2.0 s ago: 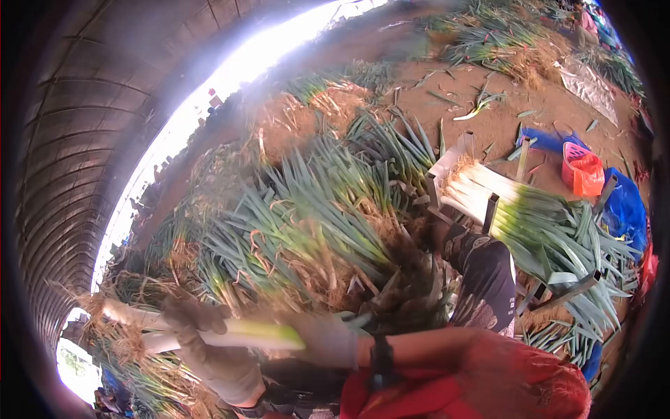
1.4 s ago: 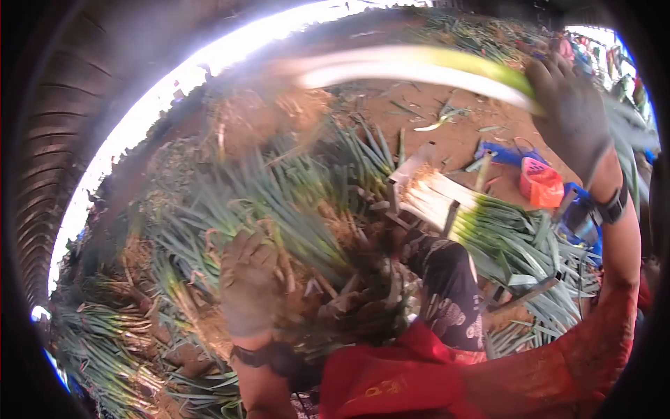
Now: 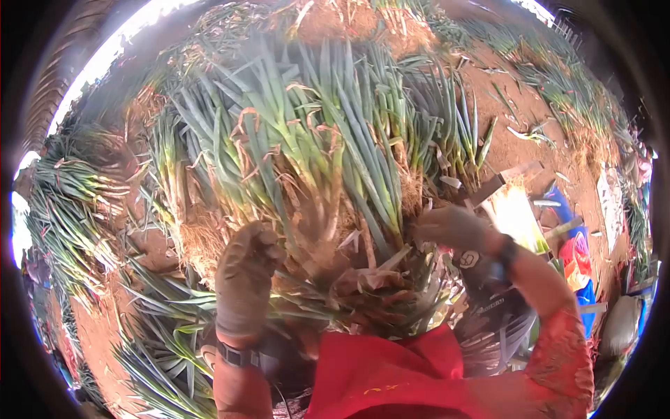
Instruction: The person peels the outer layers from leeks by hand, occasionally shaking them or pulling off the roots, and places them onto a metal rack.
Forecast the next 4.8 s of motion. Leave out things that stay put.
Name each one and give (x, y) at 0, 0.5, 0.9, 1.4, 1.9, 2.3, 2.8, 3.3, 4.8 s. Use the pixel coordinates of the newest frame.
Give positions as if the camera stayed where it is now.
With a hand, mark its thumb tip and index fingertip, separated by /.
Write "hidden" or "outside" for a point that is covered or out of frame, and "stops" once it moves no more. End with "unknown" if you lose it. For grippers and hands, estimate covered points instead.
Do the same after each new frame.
large leek with broad green leaves: hidden (323, 176) (320, 202) (319, 252) (307, 252) (325, 221) (297, 246) (319, 255) (326, 238)
left hand: (240, 238)/(259, 225) (224, 248)/(239, 239) (306, 256)/(309, 243) (337, 270)/(334, 262) (331, 275)/(334, 274) (381, 345)/(386, 344) (309, 295)/(329, 291) (374, 318)/(381, 307) (359, 328)/(357, 327)
right hand: (427, 232)/(421, 225) (333, 182)/(338, 194) (373, 297)/(384, 288) (375, 328)/(374, 311) (379, 327)/(370, 313) (404, 302)/(386, 293) (411, 339)/(396, 323) (414, 325)/(398, 316) (423, 321)/(391, 338)

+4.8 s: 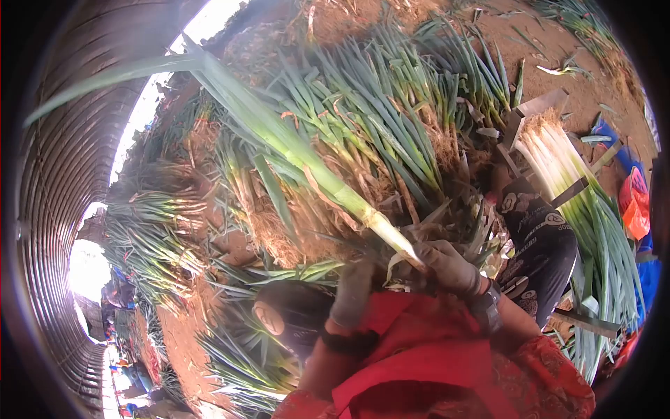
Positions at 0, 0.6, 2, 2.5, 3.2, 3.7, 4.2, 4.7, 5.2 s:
large leek with broad green leaves: (327, 182) (318, 192) (273, 240) (235, 272) (251, 271) (259, 267) (260, 264) (266, 265) (275, 266)
left hand: (379, 264)/(381, 265) (324, 206)/(322, 194) (256, 222)/(264, 223) (208, 260)/(221, 258) (231, 265)/(260, 265) (238, 260)/(265, 264) (232, 257)/(255, 262) (240, 261)/(271, 270) (239, 268)/(273, 282)
right hand: (420, 246)/(403, 269) (400, 260)/(401, 258) (379, 275)/(377, 250) (394, 280)/(382, 272) (298, 273)/(294, 264) (297, 265)/(306, 262) (370, 239)/(367, 239) (316, 271)/(320, 257) (346, 258)/(351, 252)

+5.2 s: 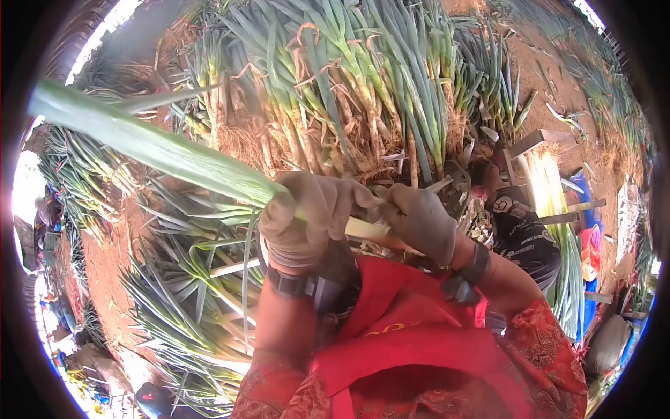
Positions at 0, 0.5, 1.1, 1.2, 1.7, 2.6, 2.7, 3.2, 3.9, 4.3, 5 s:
large leek with broad green leaves: (293, 206) (274, 209) (272, 201) (270, 196) (256, 197) (244, 211) (255, 217) (239, 222) (244, 224) (240, 233) (294, 174)
left hand: (264, 202)/(308, 236) (234, 196)/(281, 220) (228, 175)/(270, 202) (233, 168)/(271, 190) (224, 166)/(248, 161) (205, 175)/(212, 179) (213, 174)/(217, 183) (195, 184)/(204, 196) (196, 179)/(204, 186) (187, 188)/(198, 197) (281, 144)/(297, 140)
right hand: (382, 213)/(385, 207) (466, 191)/(471, 180) (376, 236)/(385, 226) (376, 237)/(384, 232) (425, 261)/(433, 248) (432, 285)/(390, 244) (415, 315)/(370, 283) (489, 276)/(494, 253) (471, 255)/(476, 246) (471, 234)/(468, 232) (438, 170)/(443, 169)

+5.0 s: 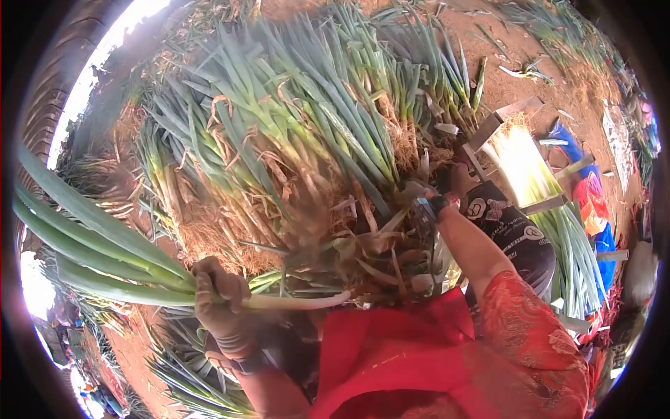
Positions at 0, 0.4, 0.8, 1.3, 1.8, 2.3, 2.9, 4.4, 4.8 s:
large leek with broad green leaves: (218, 297) (237, 290) (238, 305) (198, 328) (209, 305) (267, 282) (260, 296) (298, 305) (302, 308)
slender leek with pinkish-white stalk: (379, 170) (358, 139) (258, 267) (198, 307) (221, 286) (267, 196) (305, 291) (355, 316) (361, 312)
left hand: (197, 277)/(211, 264) (241, 267)/(247, 263) (243, 279)/(228, 268) (182, 309)/(183, 297) (211, 289)/(213, 280) (287, 269)/(271, 263) (276, 278)/(274, 270) (331, 296)/(326, 287) (330, 300)/(330, 291)
right hand: (395, 197)/(403, 192) (370, 170)/(371, 150) (270, 304)/(260, 256) (392, 259)/(400, 247) (317, 335)/(310, 331) (326, 268)/(333, 255) (389, 322)/(374, 318) (377, 342)/(379, 339) (407, 323)/(408, 316)

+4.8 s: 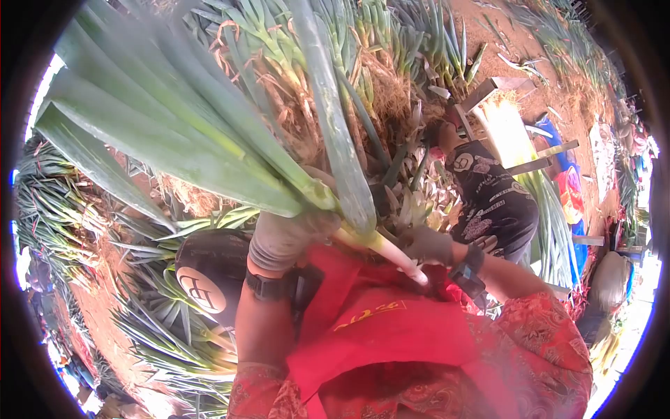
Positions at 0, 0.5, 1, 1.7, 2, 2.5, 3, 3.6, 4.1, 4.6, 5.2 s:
large leek with broad green leaves: (298, 209) (281, 184) (259, 186) (122, 205) (87, 278) (197, 324) (203, 317) (187, 332) (182, 348) (179, 341) (197, 347)
slender leek with pinkish-white stalk: (356, 230) (308, 176) (278, 177) (132, 178) (77, 233) (190, 294) (205, 326) (203, 342) (210, 371) (216, 381) (238, 393)
left hand: (331, 202)/(332, 190) (308, 168)/(296, 144) (285, 166)/(288, 157) (124, 170)/(117, 156) (72, 230)/(55, 210) (209, 286)/(183, 271) (222, 309)/(193, 308) (162, 352)/(177, 348) (234, 389)/(202, 393) (135, 365)/(152, 368) (162, 377)/(165, 378)
right hand: (398, 255)/(397, 249) (370, 222)/(356, 234) (390, 288)/(369, 274) (474, 205)/(469, 209) (420, 176)/(428, 150) (266, 201)/(258, 165) (308, 240)/(307, 216) (321, 244)/(318, 231) (372, 185)/(385, 179) (308, 267)/(309, 261) (292, 300)/(293, 292)

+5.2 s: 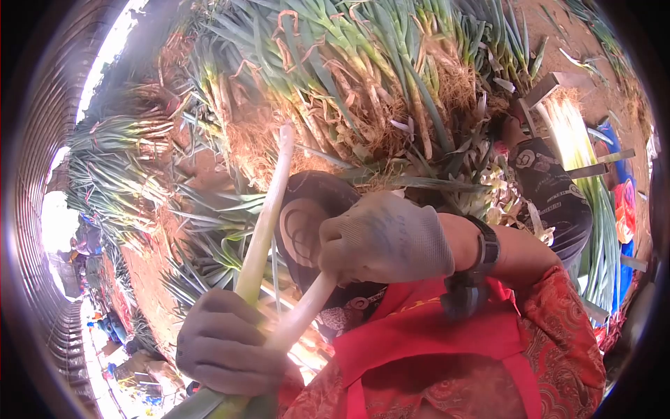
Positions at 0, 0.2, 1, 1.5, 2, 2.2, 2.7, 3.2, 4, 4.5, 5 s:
large leek with broad green leaves: (243, 304) (242, 303) (243, 299) (243, 297) (234, 297) (234, 291) (246, 288) (227, 297) (217, 282) (215, 282) (162, 293)
slender leek with pinkish-white stalk: (270, 351) (270, 349) (271, 349) (270, 346) (257, 333) (252, 324) (265, 317) (244, 322) (222, 288) (224, 294) (181, 262)
left hand: (201, 325)/(204, 329) (195, 323)/(201, 329) (199, 322)/(206, 333) (204, 315)/(208, 331) (207, 296)/(213, 320) (210, 284)/(213, 316) (240, 295)/(239, 312) (224, 328)/(228, 335) (194, 290)/(204, 299) (202, 295)/(204, 304) (163, 263)/(153, 253)
right hand: (342, 271)/(345, 263) (341, 270)/(345, 264) (343, 271)/(344, 268) (353, 273)/(356, 269) (363, 264)/(371, 256) (420, 175)/(421, 182) (440, 169)/(436, 163) (463, 151)/(463, 145) (399, 197)/(409, 182) (347, 234)/(353, 221) (353, 260)/(375, 246)

